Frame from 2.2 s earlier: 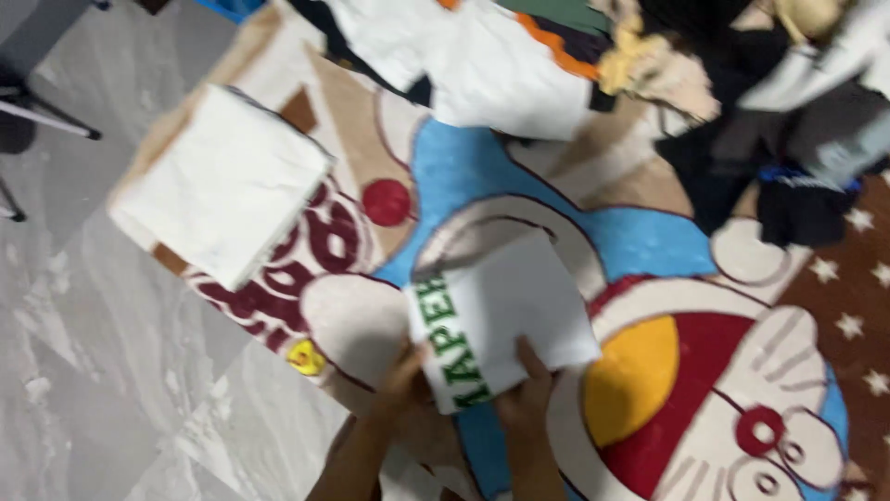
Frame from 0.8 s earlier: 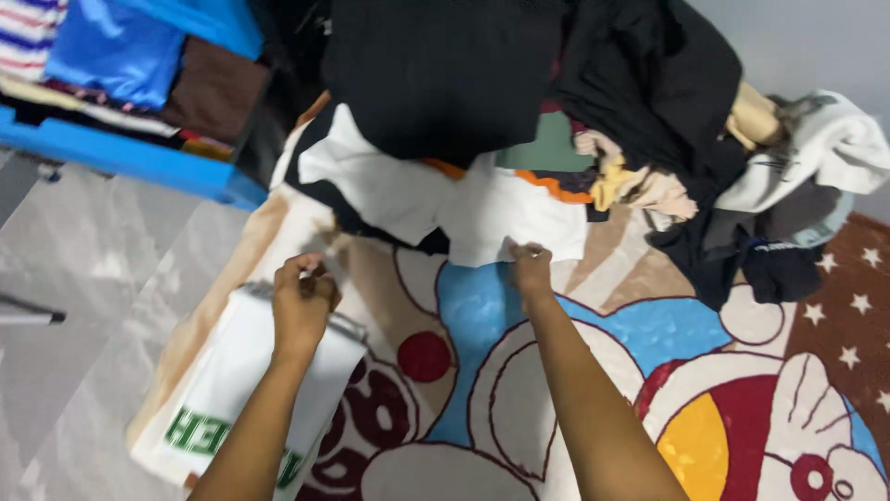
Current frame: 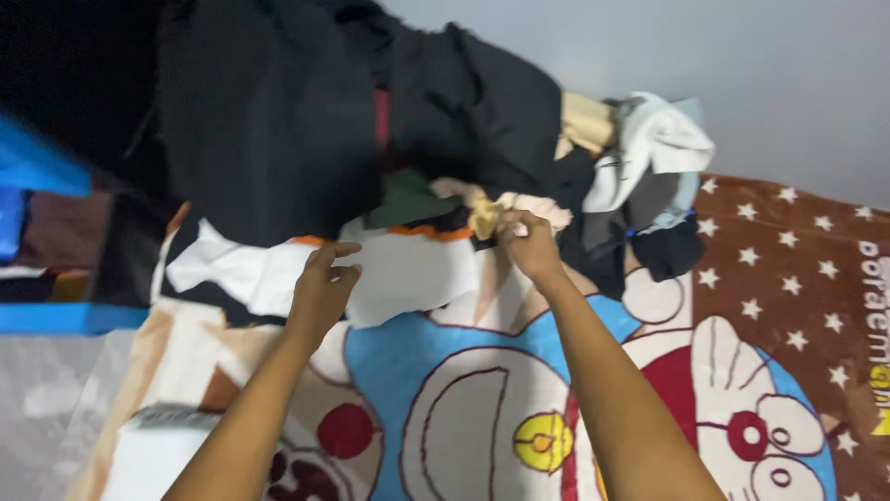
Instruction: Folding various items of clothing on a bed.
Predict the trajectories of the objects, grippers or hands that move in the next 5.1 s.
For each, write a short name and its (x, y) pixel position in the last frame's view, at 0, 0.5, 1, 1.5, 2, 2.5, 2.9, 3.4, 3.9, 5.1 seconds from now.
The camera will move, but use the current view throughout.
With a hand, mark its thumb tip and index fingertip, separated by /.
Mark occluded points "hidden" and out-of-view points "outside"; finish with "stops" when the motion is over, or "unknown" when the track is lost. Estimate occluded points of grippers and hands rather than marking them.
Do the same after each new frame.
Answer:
white T-shirt with dark gray sleeves: (651, 156) (668, 160) (790, 188) outside hidden hidden hidden outside outside (537, 482)
left hand: (358, 266)/(358, 247) (495, 245)/(495, 228) (572, 275)/(564, 234) (517, 389)/(515, 367) outside unknown
right hand: (507, 230)/(504, 223) (610, 196)/(602, 190) (774, 171)/(786, 120) (751, 463)/(759, 444) outside unknown

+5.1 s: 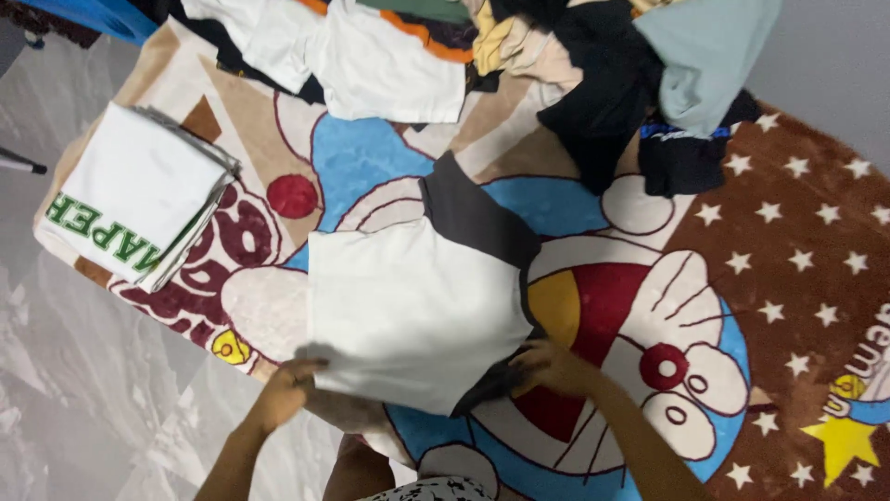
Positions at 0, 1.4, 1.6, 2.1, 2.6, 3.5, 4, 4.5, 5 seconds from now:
white T-shirt with dark gray sleeves: (417, 299) (427, 288) (424, 285) (432, 283) (432, 267) (425, 308) (426, 313) (435, 312) (431, 307)
left hand: (309, 387)/(327, 364) (454, 299)/(434, 275) (450, 304)/(450, 294) (353, 268)/(343, 239) (326, 234)/(322, 220) (319, 337)/(322, 313) (456, 288)/(439, 268) (348, 302)/(319, 296) (317, 276)/(307, 288)
right hand: (530, 378)/(514, 365) (498, 280)/(515, 263) (509, 286)/(507, 276) (527, 245)/(521, 238) (523, 205)/(524, 198) (531, 322)/(529, 310) (511, 287)/(523, 287) (515, 291)/(537, 279) (538, 250)/(554, 247)

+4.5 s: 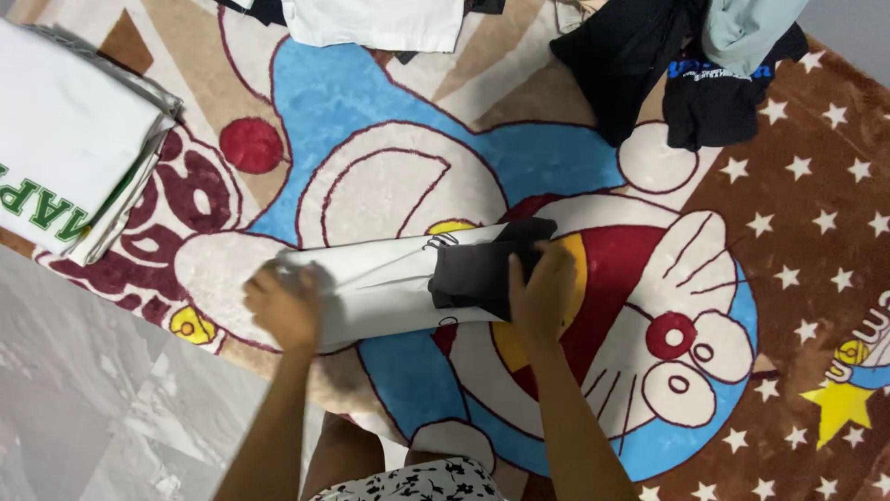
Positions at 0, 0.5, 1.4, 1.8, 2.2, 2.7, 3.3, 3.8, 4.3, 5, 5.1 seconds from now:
white T-shirt with dark gray sleeves: (414, 281) (411, 273) (403, 273) (406, 276) (416, 281) (502, 267) (527, 264) (513, 286) (266, 223) (16, 155) (6, 166)
left hand: (310, 270)/(275, 263) (271, 237)/(260, 251) (421, 255)/(410, 262) (298, 270)/(246, 274) (313, 284)/(294, 297) (468, 263)/(460, 253) (498, 264)/(479, 253) (489, 295)/(476, 273) (186, 254)/(196, 238) outside outside
right hand: (509, 256)/(534, 243) (534, 205)/(552, 201) (500, 261)/(512, 260) (431, 277)/(445, 243) (410, 322)/(430, 260) (538, 293)/(536, 276) (596, 283)/(589, 277) (547, 322)/(511, 309) (314, 212)/(286, 212) (85, 148)/(124, 151) (144, 158)/(162, 162)

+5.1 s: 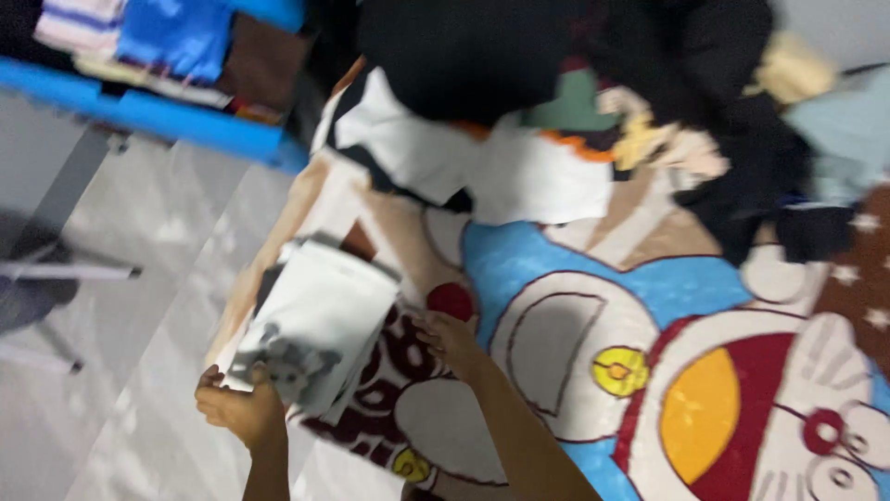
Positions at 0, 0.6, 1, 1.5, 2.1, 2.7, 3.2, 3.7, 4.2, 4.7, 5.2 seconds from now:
white T-shirt with dark gray sleeves: (317, 330) (326, 302) stops
pale pink printed T-shirt: (691, 156) (691, 156) (691, 156) (708, 141) outside outside outside outside outside outside outside
left hand: (262, 364)/(219, 370) (591, 199)/(585, 184) (674, 168)/(663, 164) (705, 135)/(685, 137) unknown
right hand: (429, 313)/(422, 312) (715, 267)/(697, 255) (760, 211)/(740, 206) (781, 188)/(755, 188) outside outside outside unknown

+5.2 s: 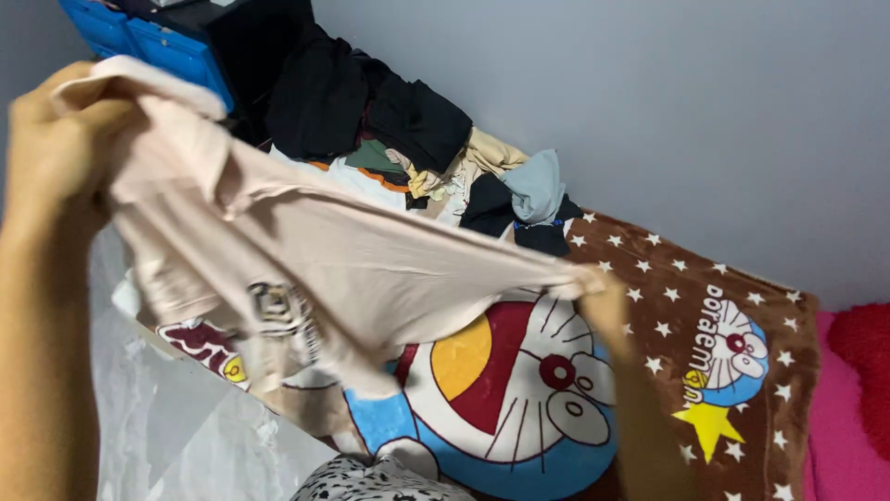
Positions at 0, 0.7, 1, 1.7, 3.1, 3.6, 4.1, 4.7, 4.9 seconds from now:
pale pink printed T-shirt: (327, 257) (419, 148) (416, 184) (399, 361) (404, 331) (395, 331) (395, 327) (397, 330) (405, 319)
left hand: (131, 112)/(135, 91) (189, 54)/(196, 48) (177, 159)/(198, 146) (228, 433)/(240, 424) (275, 362)/(258, 365) (281, 319)/(272, 314) (309, 301)/(299, 307) (313, 292)/(309, 280) (350, 258)/(341, 239)
right hand: (583, 275)/(576, 271) (697, 141)/(693, 135) (669, 253)/(660, 239) (557, 481)/(546, 469) (521, 411)/(537, 427) (439, 372)/(444, 372) (351, 336)/(347, 338) (470, 329)/(464, 323) (501, 305)/(499, 286)

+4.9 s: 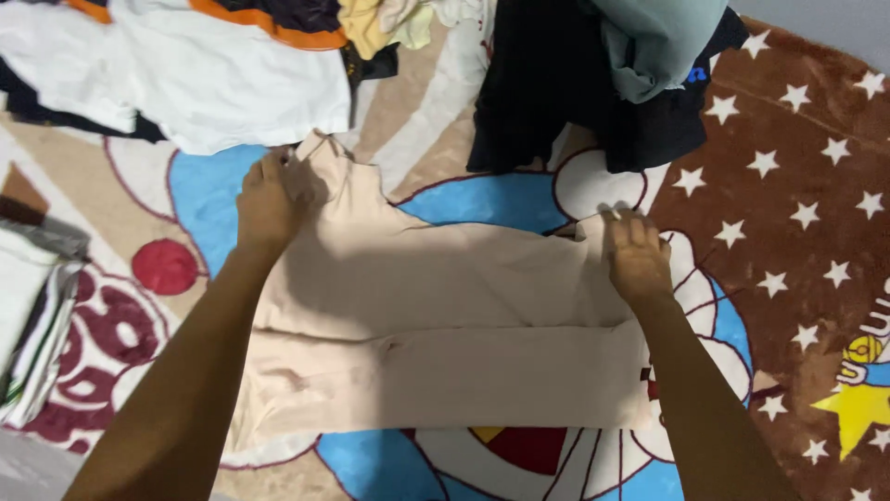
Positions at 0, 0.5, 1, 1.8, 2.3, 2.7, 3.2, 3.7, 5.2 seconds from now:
pale pink printed T-shirt: (445, 313) (443, 307) (436, 336) (449, 368) (458, 366) (455, 358) (452, 376) (401, 367) (276, 376)
left hand: (312, 194)/(281, 154) (286, 167)/(282, 155) (207, 285)/(220, 274) (270, 422)/(280, 408) (298, 369)/(279, 339) (464, 383)/(478, 364) (498, 369)/(508, 374) (477, 381)/(461, 363) (219, 420)/(237, 372)
right hand: (614, 251)/(613, 211) (635, 232)/(646, 211) (647, 292)/(644, 273) (398, 409)/(402, 382) (519, 359)/(519, 353) (638, 368)/(665, 366) (572, 393)/(588, 368) (550, 386)/(574, 368) (325, 368)/(345, 345)

